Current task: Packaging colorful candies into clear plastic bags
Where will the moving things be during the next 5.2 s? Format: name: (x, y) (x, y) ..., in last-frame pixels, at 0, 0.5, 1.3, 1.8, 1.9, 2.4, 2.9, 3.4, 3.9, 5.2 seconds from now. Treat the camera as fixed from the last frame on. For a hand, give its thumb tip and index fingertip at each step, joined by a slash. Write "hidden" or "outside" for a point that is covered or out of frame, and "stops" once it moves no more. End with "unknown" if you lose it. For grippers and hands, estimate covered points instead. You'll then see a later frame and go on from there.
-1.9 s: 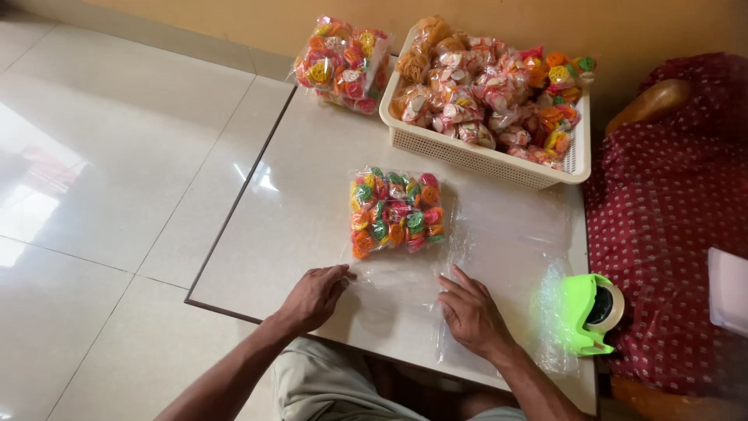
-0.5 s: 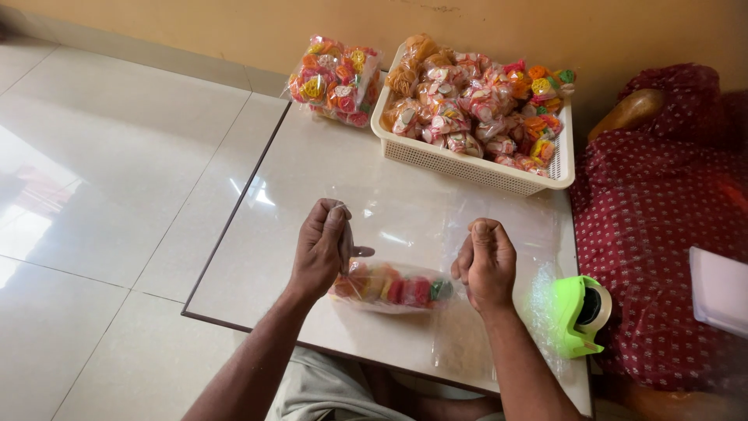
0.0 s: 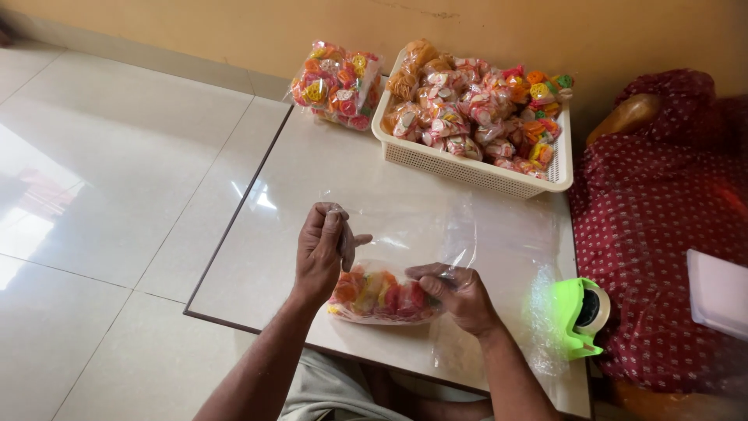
clear plastic bag of colorful candies: (383, 290) (386, 290) (385, 290) (387, 290) (387, 291) (387, 298) (395, 248) (395, 255) (400, 253) (395, 250)
left hand: (332, 214)/(343, 216) (359, 266)/(364, 265) (340, 242)/(347, 243) (354, 305)/(364, 255) (360, 285)/(371, 260) (337, 234)/(375, 263) (361, 170)/(392, 196) (362, 244)/(375, 254) (366, 231)/(360, 248) (373, 226)/(379, 199)
right hand: (417, 282)/(411, 280) (440, 262)/(423, 259) (428, 309)/(449, 237) (433, 275)/(420, 277) (439, 266)/(421, 272) (463, 259)/(435, 274) (474, 200)/(451, 215) (453, 257)/(438, 269) (435, 255)/(426, 269) (452, 239)/(447, 248)

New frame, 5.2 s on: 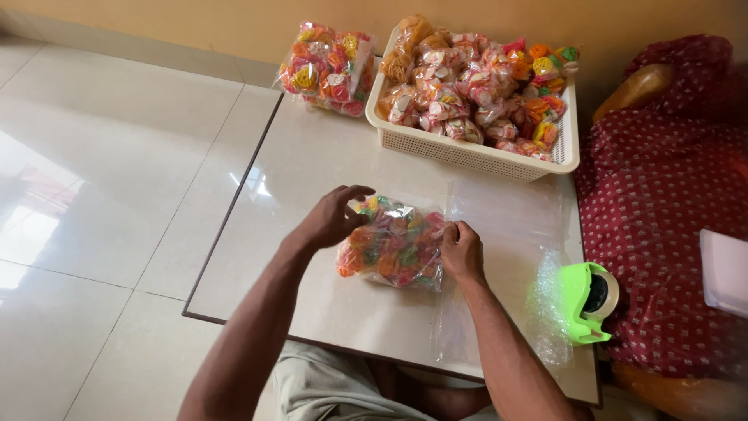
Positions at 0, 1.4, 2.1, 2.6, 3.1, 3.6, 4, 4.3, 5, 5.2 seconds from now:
left hand: (367, 219)/(372, 191) (368, 201)/(368, 205) (364, 193)/(364, 208) (364, 192)/(362, 212) (365, 192)/(361, 211) (363, 191)/(360, 211) (363, 191)/(360, 211) (357, 179)/(346, 192) (410, 253)/(416, 223) (410, 254)/(415, 223)
right hand: (451, 228)/(446, 238) (445, 225)/(437, 235) (448, 217)/(440, 233) (444, 213)/(446, 225) (446, 214)/(446, 227) (446, 213)/(446, 227) (446, 213)/(446, 227) stops

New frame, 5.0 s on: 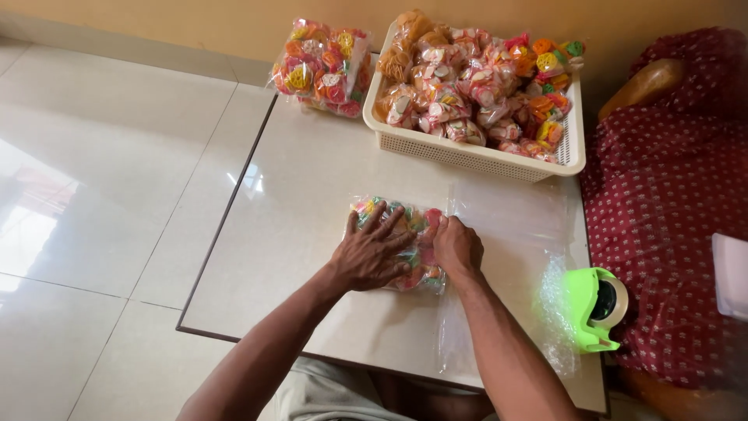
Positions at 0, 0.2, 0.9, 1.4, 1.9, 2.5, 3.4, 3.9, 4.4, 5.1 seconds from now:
clear plastic bag of colorful candies: (396, 244) (396, 244) (397, 243) (397, 242) (397, 241) (396, 241) (398, 243) (398, 245) (398, 246) (396, 261)
left hand: (411, 266)/(417, 232) (411, 266)/(416, 232) (404, 256)/(404, 221) (399, 236)/(395, 210) unknown
right hand: (443, 219)/(443, 233) (442, 218)/(443, 231) (402, 242)/(413, 213) (401, 238)/(412, 211) (401, 238)/(413, 212) (401, 237)/(413, 210) (439, 226)/(440, 226) (448, 227)/(446, 231) (461, 260)/(458, 269) (441, 338)/(438, 339)

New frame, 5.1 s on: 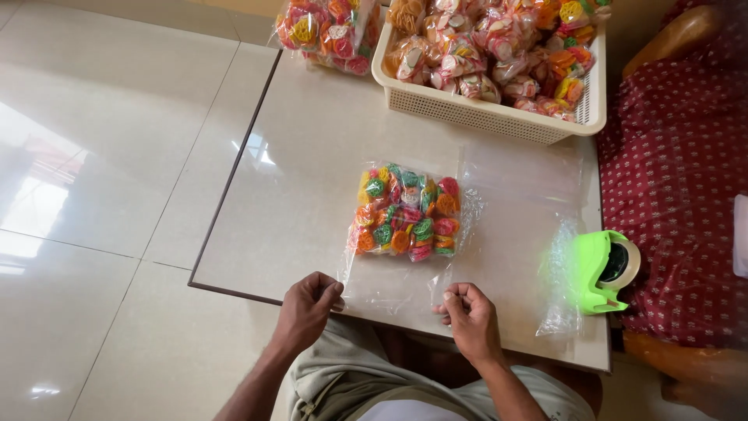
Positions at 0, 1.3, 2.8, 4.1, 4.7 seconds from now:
left hand: (339, 284)/(338, 296) (339, 289)/(330, 288) (338, 309)/(342, 303) (339, 265)/(343, 267) (350, 294)/(357, 270)
right hand: (449, 294)/(445, 296) (442, 316)/(438, 301) (451, 320)/(444, 321) (468, 293)/(451, 297) (462, 306)/(456, 283)

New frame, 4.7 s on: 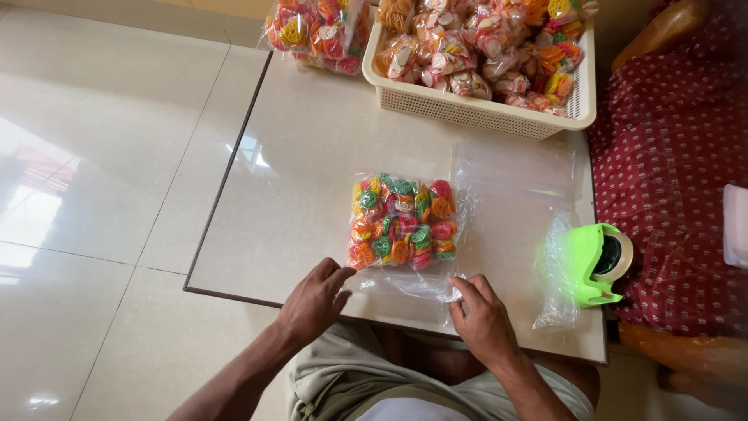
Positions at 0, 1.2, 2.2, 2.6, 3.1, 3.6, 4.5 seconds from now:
clear plastic bag of colorful candies: (403, 226) (400, 230) (407, 228) (411, 229) (409, 233) (401, 234) (399, 242)
left hand: (346, 293)/(353, 269) (335, 171)/(344, 200) (421, 196)/(420, 200) (426, 211)/(432, 213) (433, 236)/(436, 233) (434, 230)/(436, 228) (432, 224)/(438, 206)
right hand: (458, 302)/(452, 279) (484, 189)/(467, 207) (483, 185)/(472, 196) (476, 177)/(463, 182) (434, 187)/(446, 179) (452, 213)/(452, 191) (420, 225)/(416, 231)

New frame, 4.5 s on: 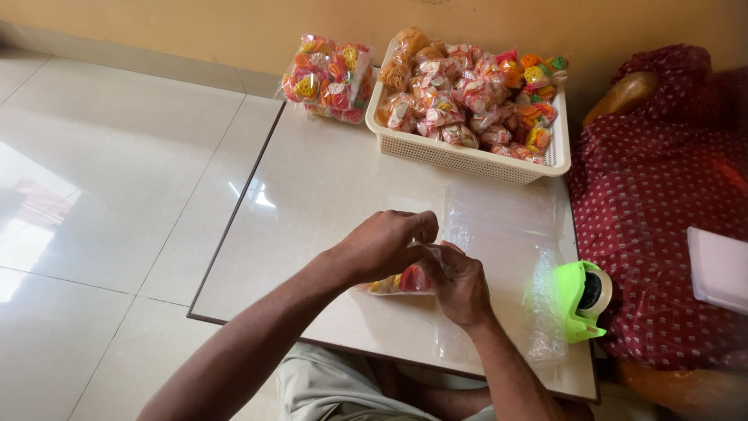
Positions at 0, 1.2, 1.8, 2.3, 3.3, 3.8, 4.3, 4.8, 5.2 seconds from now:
clear plastic bag of colorful candies: (397, 271) (393, 278) (396, 284) (397, 287) (401, 282) (396, 283) (398, 275) (409, 270) (416, 268)
left hand: (427, 254)/(432, 239) (344, 245)/(356, 247) (370, 245)/(383, 247) (386, 253)/(362, 264) (373, 256)/(380, 263) (383, 260)/(387, 265) (394, 293)/(399, 272) (414, 288)/(415, 282) (414, 279)/(408, 284)
right hand: (417, 257)/(413, 262) (427, 272)/(431, 271) (423, 285)/(424, 281) (418, 288)/(419, 284) (417, 280)/(422, 279) (404, 280)/(397, 282) (418, 271)/(412, 270) (435, 272)/(429, 270) (443, 279)/(436, 274)

